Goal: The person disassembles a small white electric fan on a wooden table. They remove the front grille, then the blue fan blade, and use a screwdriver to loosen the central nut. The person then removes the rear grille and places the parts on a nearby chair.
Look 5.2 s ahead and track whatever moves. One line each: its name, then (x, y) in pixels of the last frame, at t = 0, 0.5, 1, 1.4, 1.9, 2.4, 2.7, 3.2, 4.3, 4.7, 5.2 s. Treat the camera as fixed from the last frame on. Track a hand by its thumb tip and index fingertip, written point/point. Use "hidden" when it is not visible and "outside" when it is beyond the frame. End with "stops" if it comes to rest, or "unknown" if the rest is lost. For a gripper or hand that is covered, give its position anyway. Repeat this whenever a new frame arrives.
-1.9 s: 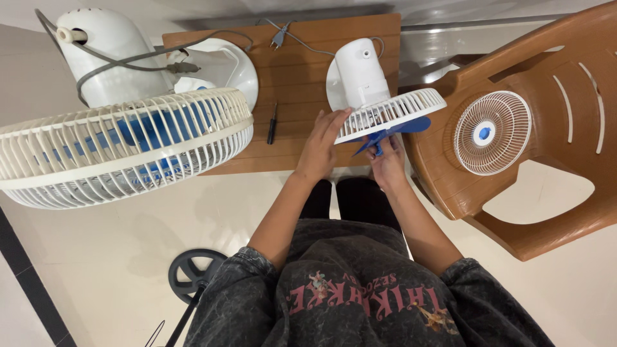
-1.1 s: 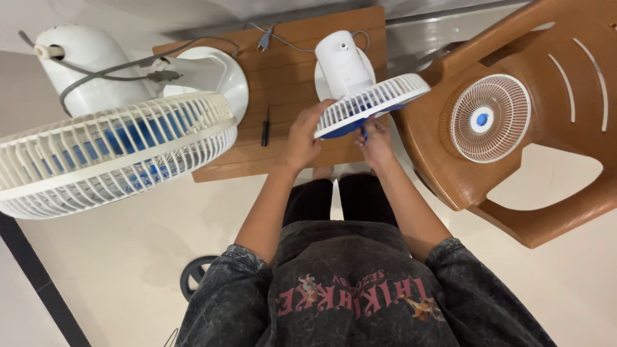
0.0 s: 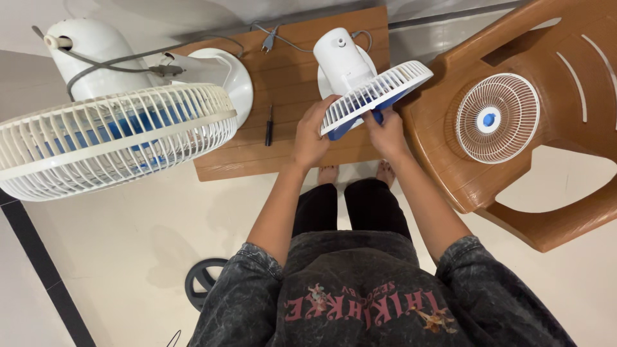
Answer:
small blue blade cap nut: (378, 117) (376, 115) (374, 113) (373, 111) (369, 108) (373, 111) (372, 109) (371, 106) (370, 120) (370, 124) hidden
left hand: (331, 129)/(337, 97) (332, 126)/(329, 96) (320, 126)/(329, 96) (325, 127)/(332, 95) (334, 124)/(335, 96) (336, 135)/(337, 99) (343, 124)/(333, 95) (343, 123)/(334, 95) (348, 119)/(336, 96) (326, 117)/(327, 97) (326, 117)/(325, 97)
right hand: (364, 110)/(370, 106) (365, 102)/(358, 111) (384, 123)/(378, 120) (367, 113)/(375, 107) (365, 113)/(374, 106) (375, 105)/(368, 114) (371, 106)/(373, 112) (366, 110)/(373, 104) (379, 95)/(374, 97) (376, 95)/(366, 109) (372, 102)/(380, 98)

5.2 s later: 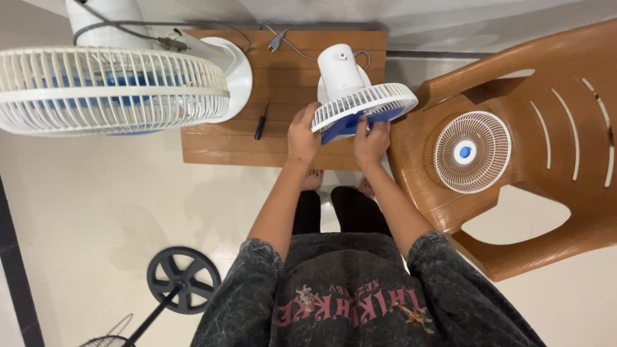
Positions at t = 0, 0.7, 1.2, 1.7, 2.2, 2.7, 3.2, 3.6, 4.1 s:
small white table fan: (352, 94) (360, 101) (362, 93) (367, 94) (364, 92) stops
blue three-blade fan propeller: (358, 121) (370, 111) (379, 101) (378, 113) (375, 106) (369, 113) stops
small blue blade cap nut: hidden hidden hidden (399, 137) (370, 136) (369, 140) (368, 143) (390, 129) (376, 159)
left hand: (318, 121)/(320, 103) (372, 117)/(370, 86) (367, 98)/(373, 76) (367, 107)/(378, 78) (364, 106)/(374, 78) (354, 113)/(366, 80) (355, 107)/(365, 80) (352, 113)/(367, 81) (362, 112)/(369, 81)
right hand: (363, 117)/(371, 115) (356, 115)/(361, 119) (364, 120)/(372, 105) (392, 125)/(395, 121) (390, 102)/(365, 115) (365, 111)/(371, 111) (370, 153)/(363, 145) (412, 105)/(389, 104) (367, 162)/(359, 157)

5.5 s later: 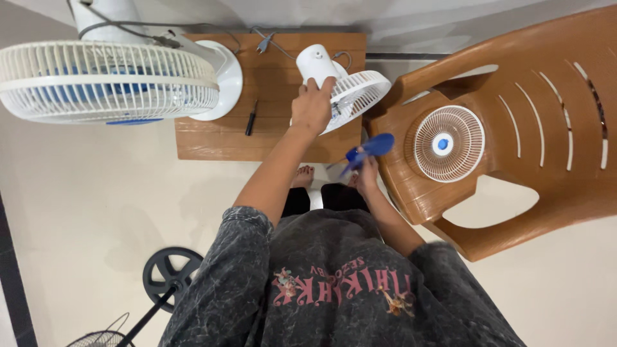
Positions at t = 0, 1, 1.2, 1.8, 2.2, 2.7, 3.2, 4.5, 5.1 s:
small white table fan: (329, 86) (323, 91) (323, 91) (324, 92) (321, 92) (323, 91) (324, 86) (322, 118) (322, 118)
blue three-blade fan propeller: (359, 156) (410, 186) (412, 182) (408, 170) (409, 171) (412, 178) (421, 191) (391, 222) (394, 220)
left hand: (324, 101)/(332, 82) (327, 104)/(333, 110) (324, 105)/(334, 109) (329, 111)/(329, 111) (332, 109)/(325, 113) (326, 107)/(331, 106) (329, 110)/(332, 103) (384, 213)/(368, 157) (386, 211)/(374, 172)
right hand: (360, 147)/(356, 146) (428, 179)/(418, 167) (432, 176)/(420, 164) (428, 162)/(416, 155) (428, 162)/(416, 156) (432, 169)/(408, 158) (439, 180)/(417, 168) (401, 212)/(413, 161) (404, 210)/(409, 170)

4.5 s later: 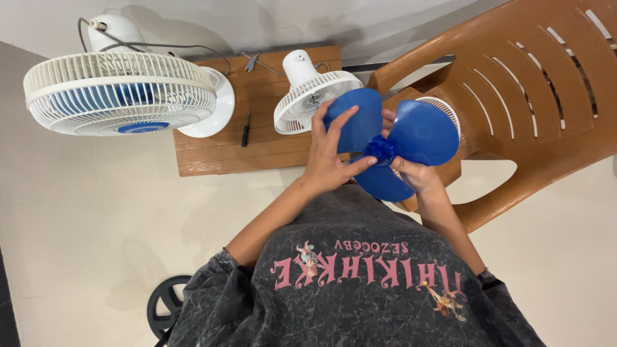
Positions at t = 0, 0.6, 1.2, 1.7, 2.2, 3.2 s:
blue three-blade fan propeller: (381, 150) (383, 150) (373, 146) (368, 144) (349, 147) (321, 135)
left hand: (376, 162)/(355, 109) (378, 160)/(361, 121) (370, 154)/(360, 134) (361, 152)/(353, 137) (340, 150)/(336, 147) (304, 116)/(306, 116)
right hand: (391, 159)/(395, 115) (394, 161)/(394, 128) (389, 152)/(385, 137) (383, 143)/(383, 131) (359, 151)/(353, 150) (332, 133)/(318, 131)

